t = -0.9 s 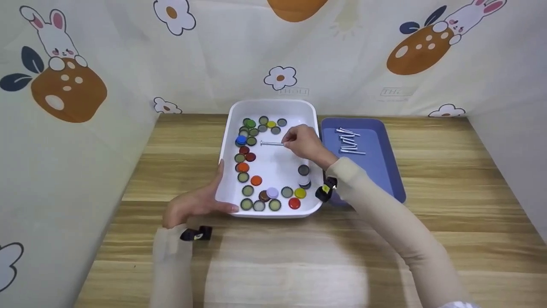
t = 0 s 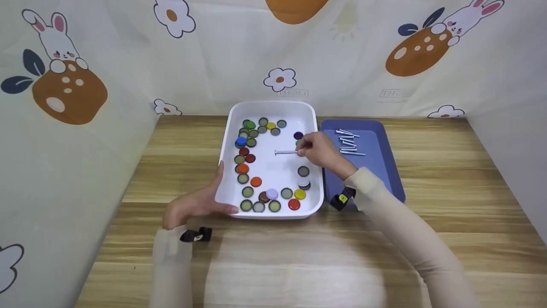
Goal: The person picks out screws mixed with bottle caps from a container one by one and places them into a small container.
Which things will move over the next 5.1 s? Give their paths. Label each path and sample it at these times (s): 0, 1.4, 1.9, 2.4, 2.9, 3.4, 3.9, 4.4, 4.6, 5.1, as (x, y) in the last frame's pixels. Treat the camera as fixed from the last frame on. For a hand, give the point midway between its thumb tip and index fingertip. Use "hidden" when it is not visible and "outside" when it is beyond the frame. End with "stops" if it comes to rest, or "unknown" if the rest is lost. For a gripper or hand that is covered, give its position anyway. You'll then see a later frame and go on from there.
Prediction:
long silver screw: (286, 152) (304, 152) (309, 154) (316, 154) (327, 154) (336, 155) (344, 153) stops
right hand: (294, 154) (314, 154) (318, 156) (326, 156) (336, 155) (346, 158) (354, 156) stops

